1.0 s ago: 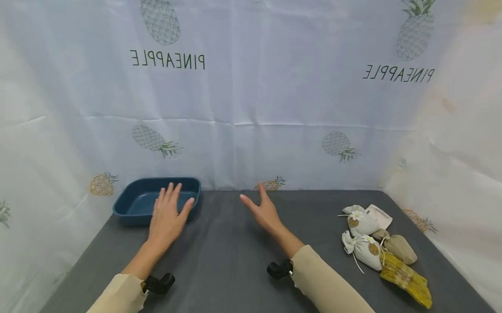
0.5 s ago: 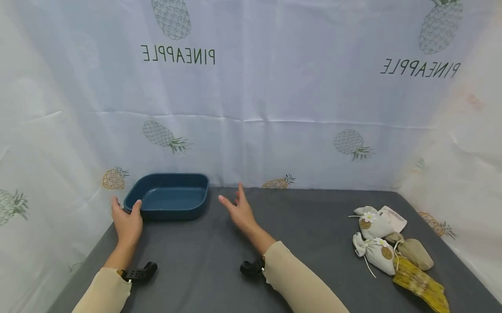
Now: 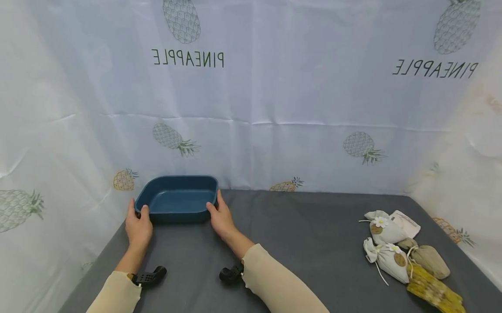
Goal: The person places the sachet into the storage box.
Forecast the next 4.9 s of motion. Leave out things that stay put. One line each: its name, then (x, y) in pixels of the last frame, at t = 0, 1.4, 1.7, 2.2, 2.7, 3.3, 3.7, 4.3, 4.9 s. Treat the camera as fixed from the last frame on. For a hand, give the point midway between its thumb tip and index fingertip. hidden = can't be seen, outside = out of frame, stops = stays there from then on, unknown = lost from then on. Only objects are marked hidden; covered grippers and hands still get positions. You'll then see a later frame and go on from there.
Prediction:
dark blue storage box: (178, 198) (256, 204) (271, 205) (279, 206) (279, 206) hidden hidden (279, 206) (280, 206)
left hand: (131, 203) (225, 203) (240, 205) (250, 205) (251, 206) unknown
right hand: (213, 196) (294, 205) (311, 207) (320, 209) (320, 210) (364, 204) (376, 214) (374, 219) (376, 225)

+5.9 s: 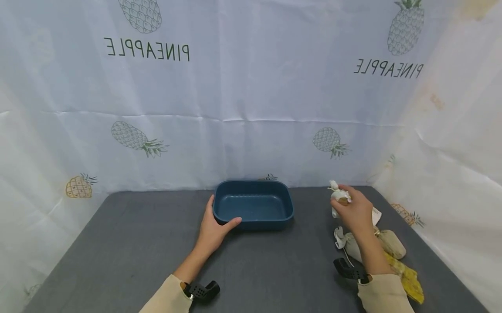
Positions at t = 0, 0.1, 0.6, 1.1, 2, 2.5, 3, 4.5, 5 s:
white drawstring sachet: (340, 199) (337, 198) (300, 195) (277, 191) (264, 199) (263, 199) (271, 204) stops
right hand: (339, 193) (333, 192) (296, 191) (272, 187) (258, 197) (256, 197) (276, 192) (380, 255) (379, 270)

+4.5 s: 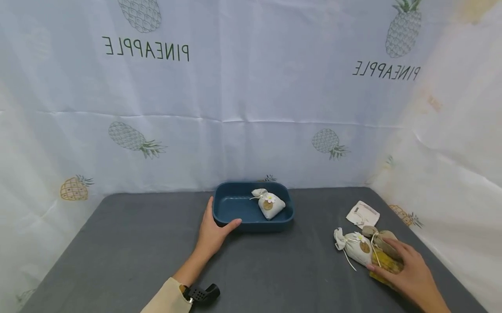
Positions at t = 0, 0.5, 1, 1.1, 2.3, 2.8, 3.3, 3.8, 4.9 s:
yellow plaid fabric pouch: (387, 265) (387, 265) (382, 266) (383, 267) (380, 257) (380, 245) (367, 221) (330, 199) (262, 204)
right hand: (380, 255) (379, 271) (371, 267) (371, 265) (370, 258) (375, 242) (360, 218) (322, 199) (254, 207)

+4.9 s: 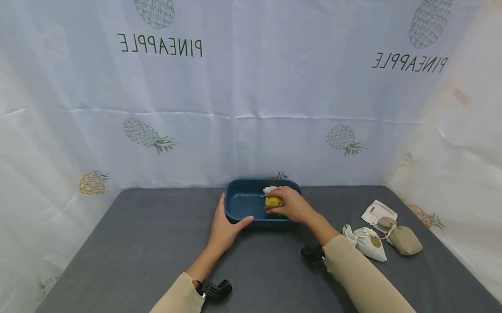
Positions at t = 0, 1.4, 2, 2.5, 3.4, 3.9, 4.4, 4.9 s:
yellow plaid fabric pouch: (275, 202) (284, 207) stops
white drawstring sachet: (369, 243) (369, 243) (369, 243) (369, 243) (364, 237) (364, 236) (367, 236) (356, 220)
right hand: (266, 205) (328, 212) (355, 219) (354, 225) (352, 236) (352, 240) (355, 239) (344, 223)

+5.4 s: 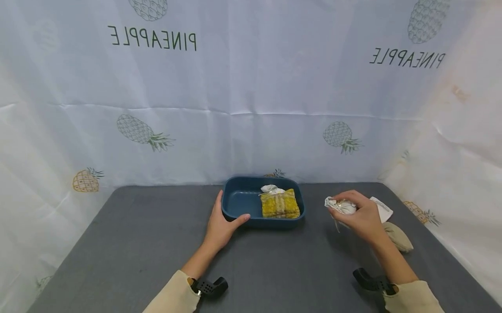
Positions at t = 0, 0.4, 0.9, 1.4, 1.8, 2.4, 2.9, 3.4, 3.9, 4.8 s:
white drawstring sachet: (344, 207) (332, 202) (298, 185) (264, 177) (250, 191) (247, 198) (256, 199) stops
beige burlap sachet: (398, 237) (398, 237) (398, 237) (398, 237) (398, 237) (398, 237) (398, 237) (398, 237) (398, 237) (379, 229)
right hand: (333, 207) (320, 201) (287, 187) (255, 180) (242, 195) (238, 201) (284, 199) (337, 216) (367, 218) (375, 227)

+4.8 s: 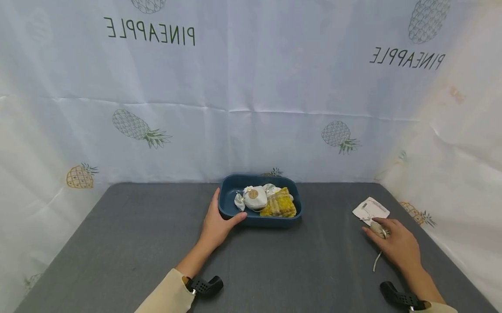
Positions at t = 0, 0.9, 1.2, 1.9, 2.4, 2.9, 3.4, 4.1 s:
beige burlap sachet: (380, 230) (385, 225) (373, 215) (317, 173) (272, 168) (254, 183) (251, 192) (260, 195)
right hand: (373, 228) (379, 224) (365, 216) (308, 174) (264, 169) (249, 185) (247, 196) (278, 183)

